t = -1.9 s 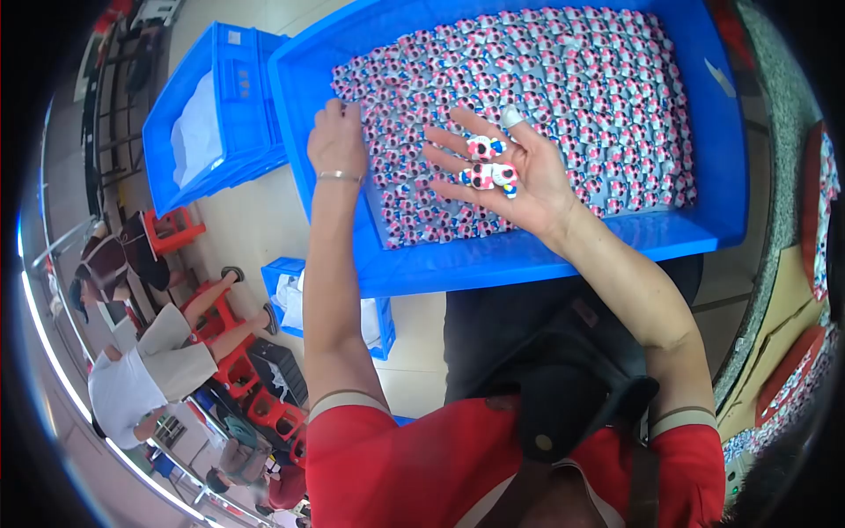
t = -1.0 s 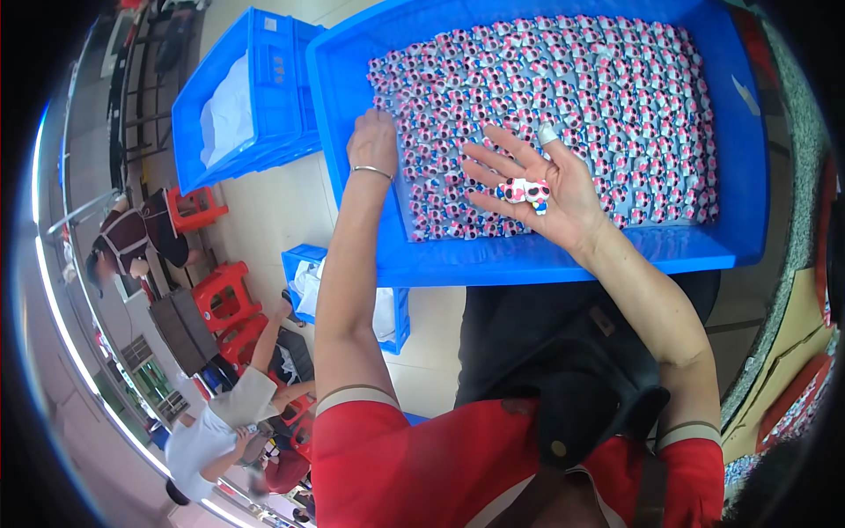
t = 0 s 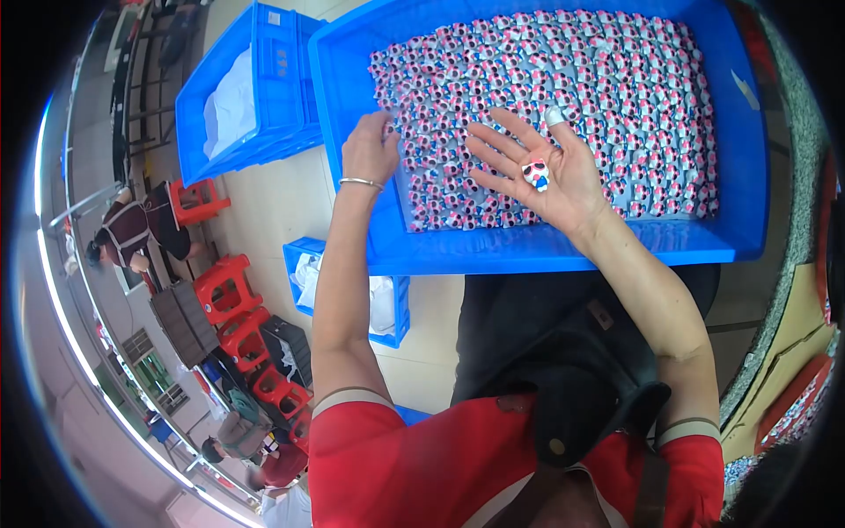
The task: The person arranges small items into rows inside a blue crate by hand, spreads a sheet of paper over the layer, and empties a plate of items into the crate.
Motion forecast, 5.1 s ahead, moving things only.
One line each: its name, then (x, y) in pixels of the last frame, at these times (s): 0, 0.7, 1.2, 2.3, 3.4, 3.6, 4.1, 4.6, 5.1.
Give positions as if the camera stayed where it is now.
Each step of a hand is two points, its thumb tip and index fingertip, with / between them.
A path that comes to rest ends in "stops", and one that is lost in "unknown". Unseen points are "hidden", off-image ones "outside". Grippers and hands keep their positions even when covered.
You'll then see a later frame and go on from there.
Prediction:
small pink, white and blue figurine: (536, 174) (524, 170) (457, 146) hidden hidden hidden hidden hidden hidden
small pink, white and blue figurine: hidden hidden hidden hidden hidden hidden (598, 242) (398, 163) hidden
small pink, white and blue figurine: hidden hidden hidden hidden hidden hidden hidden (529, 186) (513, 170)
small pink, white and blue figurine: hidden hidden hidden hidden hidden hidden (600, 282) (564, 234) (551, 226)
left hand: (394, 135)/(390, 117) (440, 144)/(454, 123) (455, 156)/(450, 132) (546, 163)/(550, 146) (682, 302)/(693, 297) (763, 363)/(786, 338) (596, 258)/(628, 236) (405, 173)/(402, 155) (397, 158)/(400, 153)
right hand: (549, 114)/(492, 114) (541, 109)/(482, 111) (537, 127)/(480, 126) unknown

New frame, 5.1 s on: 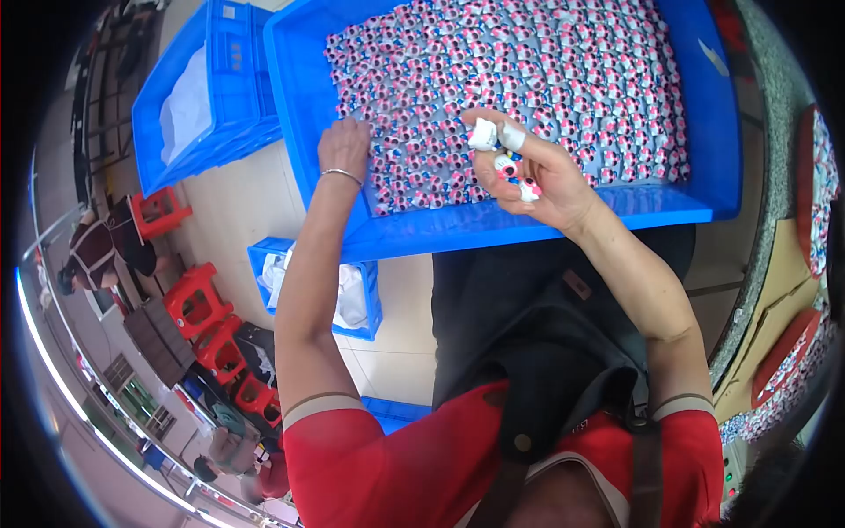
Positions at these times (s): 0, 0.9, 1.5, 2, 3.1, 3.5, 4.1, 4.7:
small pink, white and blue figurine: (507, 166) (505, 166) (486, 165) hidden hidden hidden hidden hidden
small pink, white and blue figurine: (528, 190) (522, 190) (509, 179) (518, 189) hidden hidden hidden hidden
small pink, white and blue figurine: hidden hidden hidden hidden hidden hidden (641, 271) (438, 228)
left hand: (358, 140)/(360, 135) (358, 164)/(362, 153) (470, 180)/(478, 154) (364, 169)/(367, 160) (346, 195)/(358, 182) (352, 190)/(362, 179) (370, 172)/(373, 168) (455, 234)/(444, 202)
right hand: (507, 123)/(461, 118) (496, 142)/(465, 140) (521, 124)/(469, 121) (525, 125)/(463, 134) unknown

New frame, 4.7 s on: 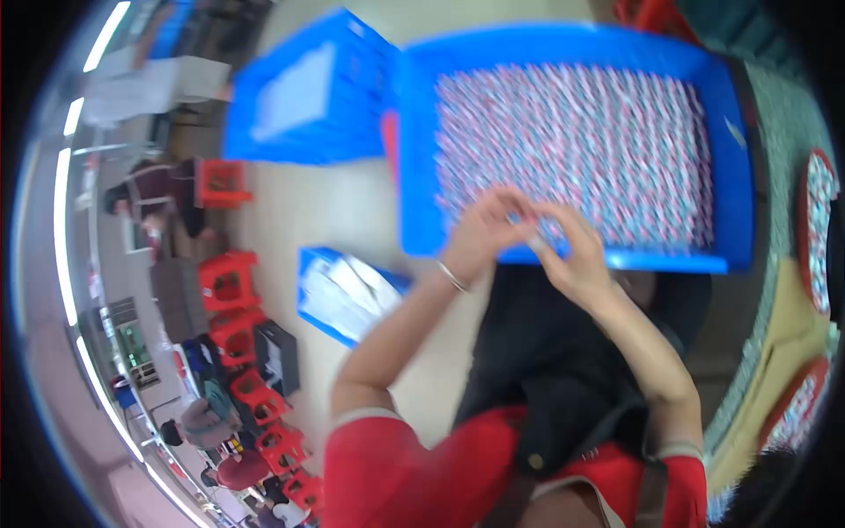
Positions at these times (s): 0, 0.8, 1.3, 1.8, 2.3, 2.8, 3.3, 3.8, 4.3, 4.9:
small pink, white and blue figurine: (518, 219) (451, 222) hidden hidden hidden hidden hidden hidden hidden hidden
left hand: (528, 228)/(524, 204) (459, 235)/(462, 210) (455, 233)/(458, 214) (434, 224)/(441, 218) (439, 222)/(447, 217) (450, 218)/(455, 215) (445, 217)/(456, 205) (457, 240)/(450, 220) (430, 404)/(420, 396) (395, 350)/(405, 351)

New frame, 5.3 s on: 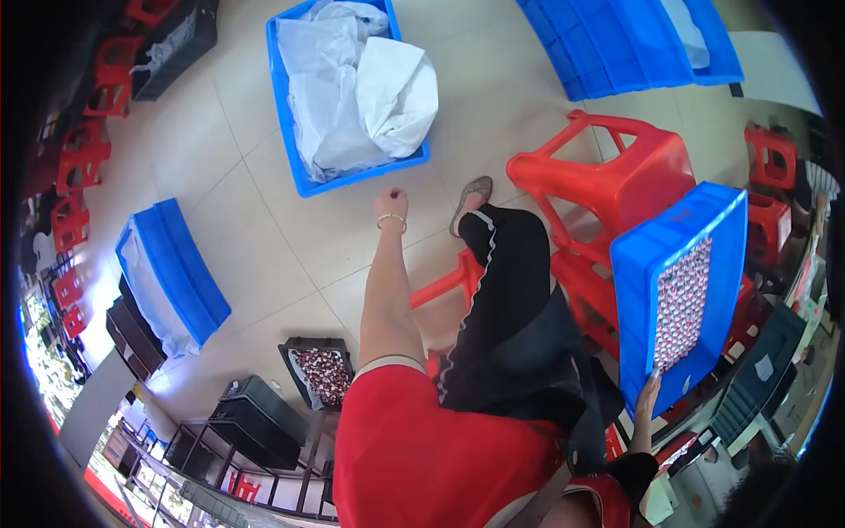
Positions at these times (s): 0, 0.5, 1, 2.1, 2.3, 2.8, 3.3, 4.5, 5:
thin translucent white paper sheet: (330, 125) (330, 125) (330, 125) hidden hidden hidden (341, 62) (306, 95) (256, 149)
thick folded white sheet: (396, 95) (396, 95) (397, 89) (352, 125) (353, 112) (383, 99) (427, 68) (452, 93) (438, 109)
left hand: (399, 189)/(399, 194) (361, 127)/(356, 122) (386, 127)/(367, 115) (268, 190)/(270, 172) (271, 185)/(269, 172) (425, 188)/(398, 164) (395, 171)/(389, 165) (150, 159)/(164, 159) (129, 283)/(129, 276)
right hand: (657, 372)/(655, 364) (665, 359)/(667, 351) (678, 382)/(680, 370) (405, 181)/(399, 174) (410, 176)/(402, 179) (409, 223)/(404, 219) (415, 178)/(418, 139) (535, 137)/(529, 133) (595, 52)/(579, 31)

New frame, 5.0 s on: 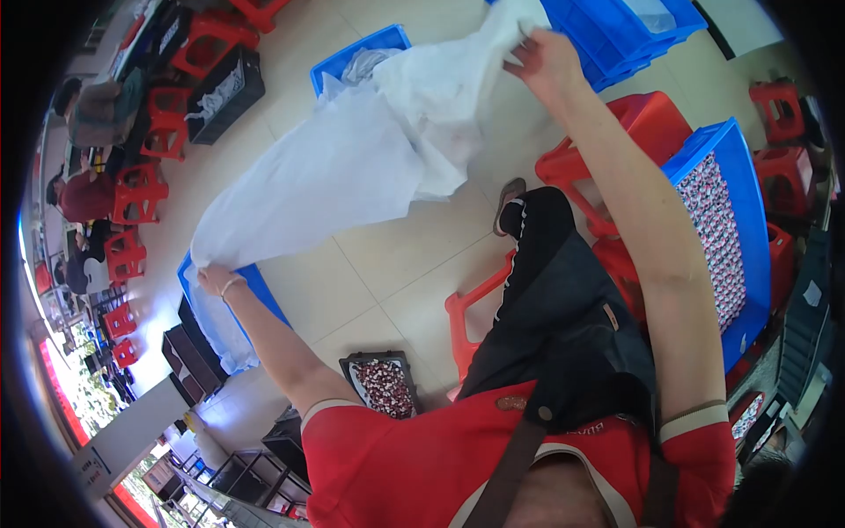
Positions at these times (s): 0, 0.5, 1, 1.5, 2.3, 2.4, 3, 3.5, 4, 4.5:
thin translucent white paper sheet: (314, 178) (322, 254) (349, 283) (455, 204) (564, 196) (585, 206) (635, 248) (629, 85) outside (623, 69)
thick folded white sheet: (452, 95) (384, 101) (422, 185) stops
left hand: (204, 264)/(204, 260) (315, 396)/(319, 400) (335, 343)/(337, 346) (583, 319)/(591, 310) (620, 191)/(600, 196) (619, 200)/(601, 204) (745, 193)/(747, 189) (754, 70)/(746, 57) outside (471, 115)/(466, 60)
right hand: (525, 29)/(515, 21) outside (452, 152)/(450, 142) (607, 340)/(576, 286) (741, 436)/(751, 388) (748, 442)/(758, 408) (772, 414)/(772, 404) (745, 332)/(737, 301) (780, 253)/(781, 236) (758, 319)/(776, 298)

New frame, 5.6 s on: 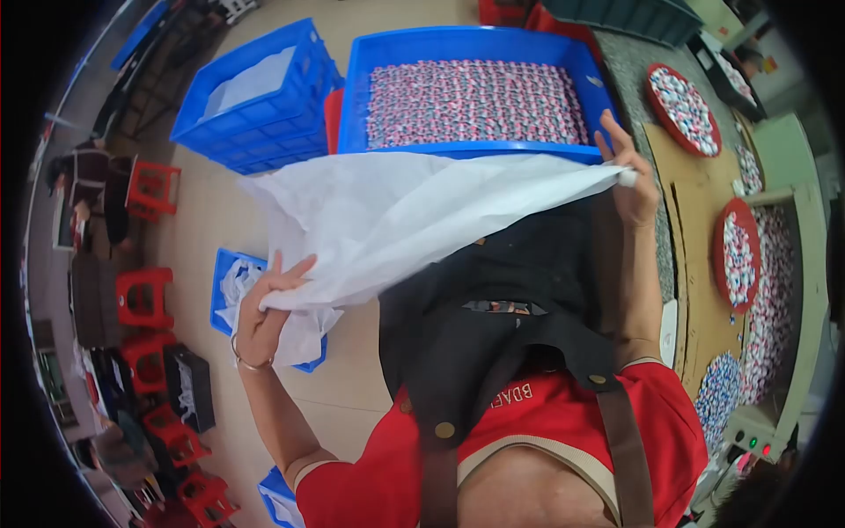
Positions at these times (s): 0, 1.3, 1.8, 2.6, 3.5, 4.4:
thin translucent white paper sheet: (403, 214) (712, 312) (522, 130) (476, 115) (459, 81) (454, 95)
left hand: (293, 301)/(295, 301) (687, 274)/(685, 272) (394, 165)/(397, 148) (396, 53)/(391, 60) (346, 66)/(333, 72) (469, 101)/(481, 83)

